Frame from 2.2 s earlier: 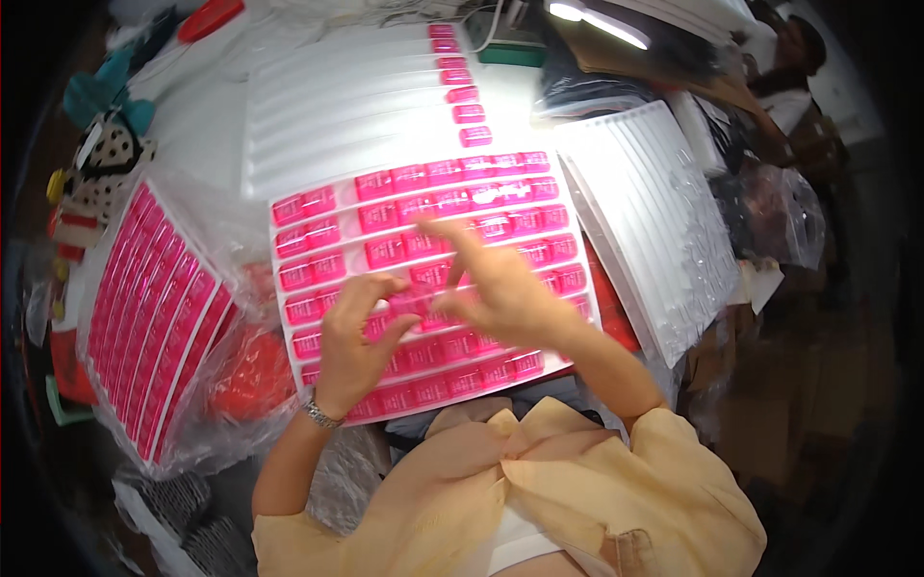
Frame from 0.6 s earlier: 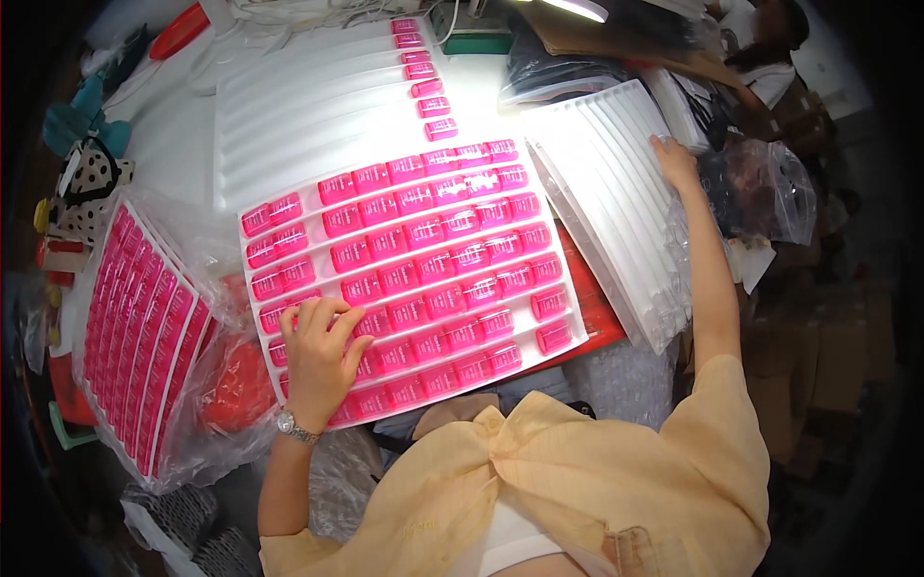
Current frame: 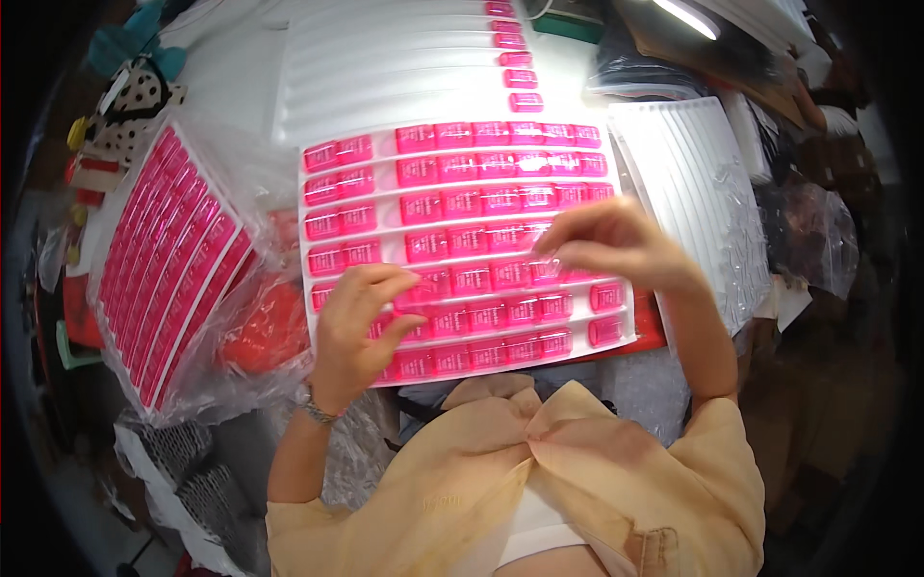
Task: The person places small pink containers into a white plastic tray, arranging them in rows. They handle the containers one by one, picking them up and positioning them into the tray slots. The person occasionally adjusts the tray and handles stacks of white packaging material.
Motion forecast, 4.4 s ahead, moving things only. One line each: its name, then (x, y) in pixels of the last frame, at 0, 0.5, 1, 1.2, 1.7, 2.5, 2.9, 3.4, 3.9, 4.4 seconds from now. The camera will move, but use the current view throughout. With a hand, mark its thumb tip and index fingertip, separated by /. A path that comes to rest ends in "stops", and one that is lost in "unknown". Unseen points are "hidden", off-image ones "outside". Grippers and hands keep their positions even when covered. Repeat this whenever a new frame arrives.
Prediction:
small pink container: (361, 255) (361, 255) (361, 255) (365, 253) (366, 254) (393, 248) stops
small pink container: (358, 218) (358, 218) (358, 218) (358, 218) (358, 218) (438, 245) hidden hidden hidden hidden
small pink container: (355, 182) (355, 182) (355, 182) (355, 182) (355, 182) (355, 182) (375, 201) (378, 190) (382, 179) (400, 212)
left hand: (419, 321)/(411, 280) (379, 305)/(373, 273) (371, 278)/(367, 243) (376, 272)/(368, 237) (369, 270)/(366, 239) (466, 260)/(448, 224) (380, 214)/(373, 194) (402, 181)/(393, 169) (402, 189)/(391, 162) (411, 222)/(394, 191)
right hand: (570, 258)/(552, 246) (644, 130)/(653, 118) (695, 123)/(695, 111) (564, 183)/(550, 150) (671, 174)/(691, 150) (513, 204)/(504, 159) (715, 149)/(720, 132) (735, 187)/(743, 177) (585, 146)/(564, 127) (413, 211)/(407, 184)

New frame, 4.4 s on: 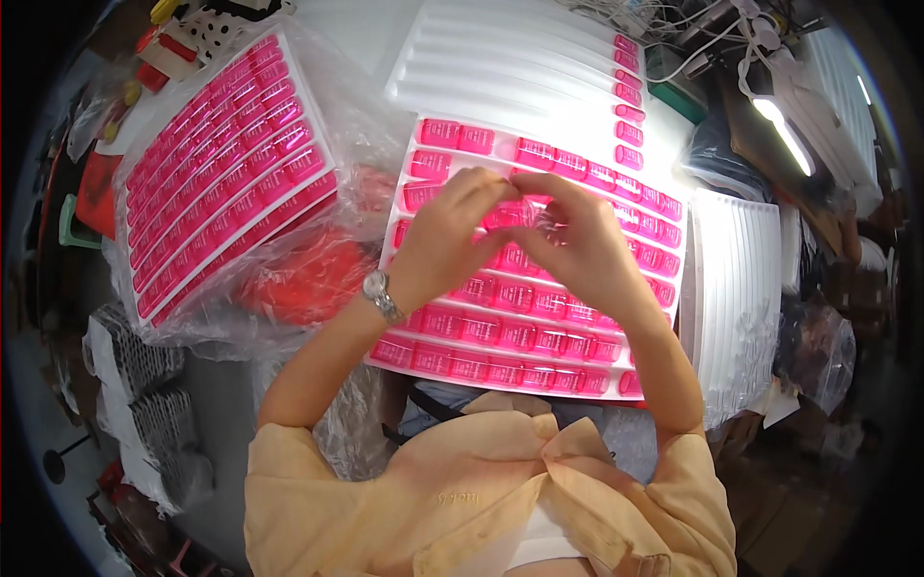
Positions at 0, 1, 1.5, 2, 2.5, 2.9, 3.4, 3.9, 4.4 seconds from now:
small pink container: (508, 216) (497, 175) stops
small pink container: (476, 140) (480, 123) (528, 232) (499, 144) stops
small pink container: (439, 133) (439, 133) (439, 133) (471, 146) (507, 162) (447, 130) (469, 135) stops
small pink container: (429, 164) (429, 164) (429, 164) (429, 164) (429, 164) (429, 164) (433, 164) (464, 182) (459, 166)
left hand: (517, 230)/(514, 195) (475, 140)/(481, 116) (517, 255)/(535, 218) (485, 151)/(493, 127) (488, 175)/(492, 142) (445, 140)/(449, 116) (427, 172)/(430, 149) (457, 202)/(462, 171) (430, 198)/(439, 167)
right hand: (528, 222)/(527, 193) (590, 189)/(584, 180) (536, 275)/(565, 226) (607, 167)/(595, 148) (560, 170)/(575, 160) (738, 292)/(754, 275) (735, 272)/(742, 257) (546, 276)/(556, 232) (745, 277)/(753, 271)

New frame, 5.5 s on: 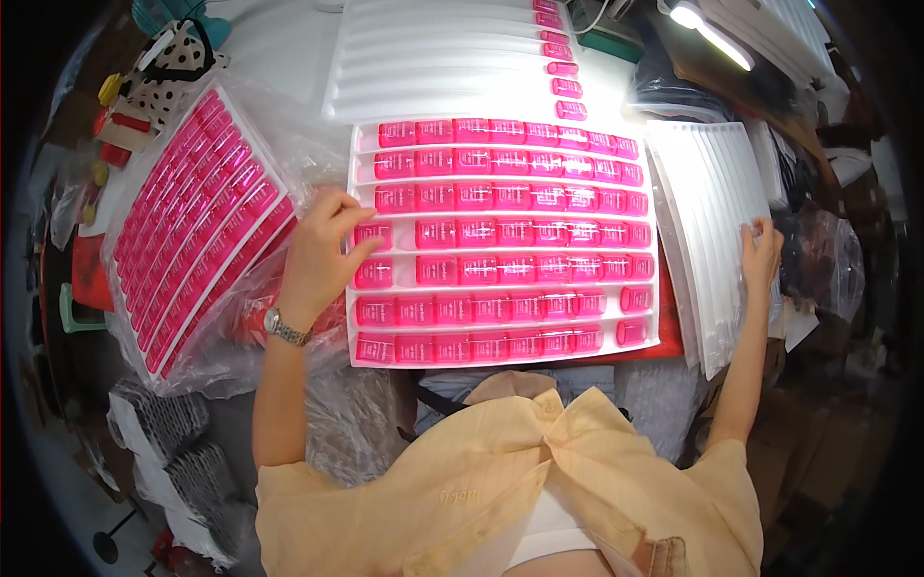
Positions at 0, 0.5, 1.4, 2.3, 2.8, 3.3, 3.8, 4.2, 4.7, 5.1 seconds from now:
small pink container: (372, 235) (429, 248) hidden (399, 248) (404, 224) (395, 210) stops
small pink container: (374, 271) (374, 271) (374, 271) (374, 271) (374, 271) (404, 297) (373, 257) (391, 245) (401, 246) (401, 246)
left hand: (373, 237)/(371, 208) (441, 268)/(439, 230) (370, 261)/(367, 234) (398, 278)/(380, 245) (386, 260)/(379, 226) (405, 317)/(394, 280) (373, 281)/(364, 255) (381, 278)/(373, 253) (366, 353)/(359, 323) (561, 325)/(560, 299)
right hand: (745, 229)/(756, 223) (508, 273)/(503, 226) (395, 227)/(397, 211) (401, 211)/(397, 206) (513, 181)/(499, 182) (405, 276)/(396, 244) (688, 243)/(703, 213) (749, 257)/(754, 254) (601, 258)/(587, 237) (664, 304)/(666, 290)

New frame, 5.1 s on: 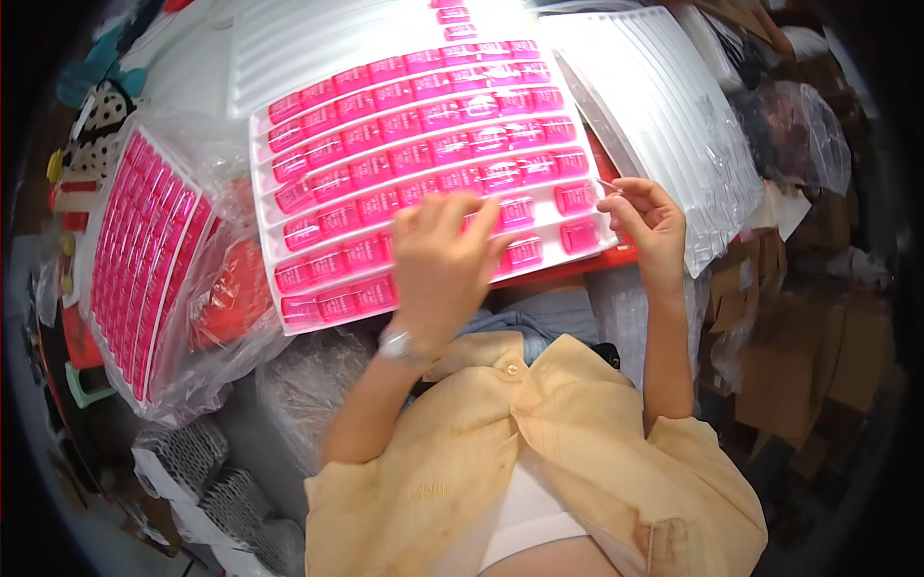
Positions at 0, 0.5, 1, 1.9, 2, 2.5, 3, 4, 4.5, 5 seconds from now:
small pink container: (515, 213) hidden hidden hidden hidden (551, 204) stops
small pink container: (500, 216) (515, 212) (473, 223) (453, 210) (474, 196) (489, 215) (513, 212) stops
small pink container: (523, 252) (523, 252) (523, 252) (523, 252) (523, 252) (523, 252) (528, 257) (531, 254) (558, 241) (558, 241)
small pink container: (495, 261) (495, 261) (495, 261) (495, 261) (495, 261) (495, 261) hidden hidden (497, 260) (527, 274)
left hand: (494, 244)/(483, 214) (526, 224)/(525, 194) (481, 229)/(480, 202) (469, 225)/(461, 194) (480, 215)/(468, 181) (501, 231)/(490, 199) (525, 268)/(519, 235) (539, 280)/(531, 240) (497, 283)/(490, 245) (523, 293)/(516, 256)
right hand: (617, 201)/(616, 185) (590, 213)/(602, 179) (670, 226)/(683, 215) (683, 88)/(680, 93) (606, 92)/(597, 95) (611, 141)/(588, 132) (597, 215)/(598, 188) (641, 261)/(653, 214) (646, 216)/(640, 201) (549, 259)/(534, 248)

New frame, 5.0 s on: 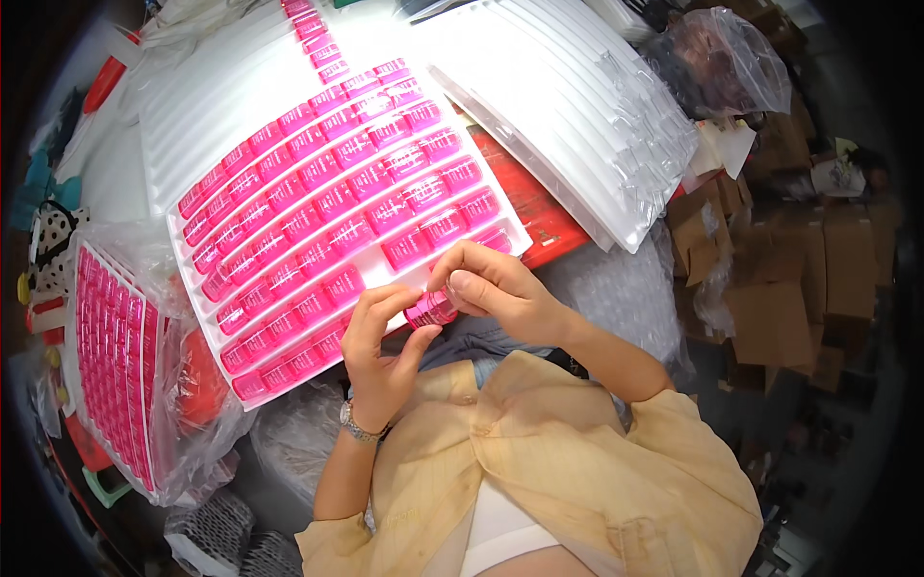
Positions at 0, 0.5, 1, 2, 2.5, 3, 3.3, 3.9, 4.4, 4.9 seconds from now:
small pink container: (430, 309) (426, 284) stops
small pink container: (342, 287) (342, 287) (342, 287) (342, 287) (360, 305) (365, 271) stops
small pink container: hidden hidden (366, 318) (401, 302) (394, 304) (386, 306) stops
small pink container: (312, 307) (312, 307) (312, 307) (312, 307) (312, 307) (312, 307) (321, 297) (329, 293) stops
small pink container: hidden hidden hidden hidden hidden (330, 341) (330, 341) (330, 341) (368, 383) (349, 328)
left hand: (438, 325)/(416, 294) (428, 298)/(416, 273) (371, 334)/(354, 308) (400, 315)/(379, 288) (382, 316)/(362, 278) (336, 306)/(313, 273) (332, 313)/(311, 284) (351, 326)/(331, 302) (394, 372)/(371, 342) (342, 339)/(320, 312)
right hand: (446, 289)/(432, 281) (623, 196)/(654, 179) (614, 114)/(613, 100) (440, 198)/(414, 190) (374, 326)/(334, 295) (628, 165)/(633, 154) (444, 204)/(440, 200) (444, 161)/(429, 183) (370, 407)/(313, 318) (608, 125)/(618, 118)

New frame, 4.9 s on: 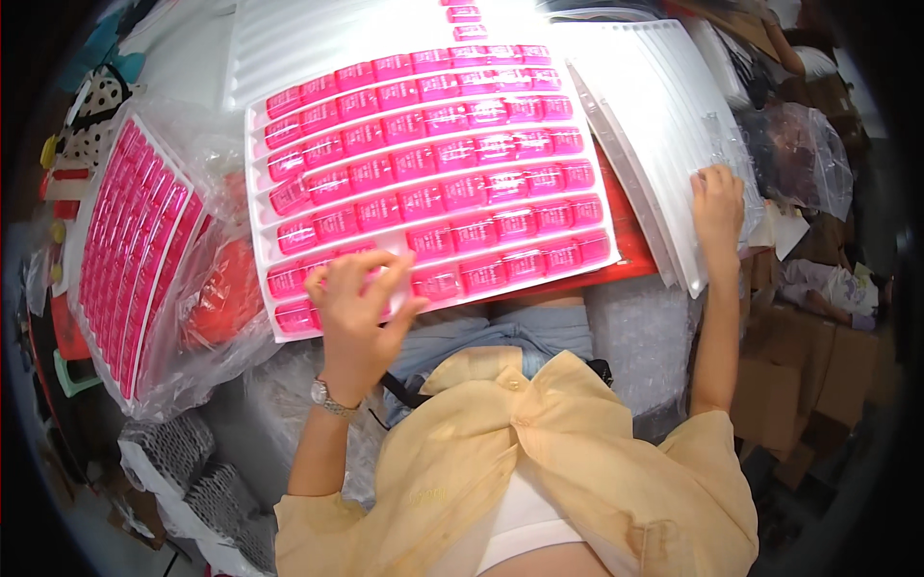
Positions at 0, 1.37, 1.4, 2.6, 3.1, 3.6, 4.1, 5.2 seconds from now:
small pink container: (361, 260) (389, 251) stops
small pink container: hidden hidden hidden hidden (345, 304) (363, 317) (361, 304) (361, 304)
small pink container: (320, 270) (320, 270) (320, 270) (320, 270) (320, 270) (320, 270) (320, 270) (351, 261)
clear plastic insert: hidden (411, 262) (409, 269) (394, 291) hidden hidden hidden hidden
left hand: (415, 294)/(404, 258) (398, 304)/(373, 273) (400, 303)/(375, 272) (391, 316)/(373, 284) (356, 320)/(335, 289) (383, 333)/(357, 303) (342, 305)/(327, 270) (352, 277)/(342, 241)
right hand: (697, 177)/(707, 174) (410, 273)/(390, 242) (407, 276)/(385, 244) (424, 329)/(403, 273) (427, 229)/(387, 216) (567, 295)/(579, 217) (701, 251)/(720, 234) (712, 184)/(725, 176)

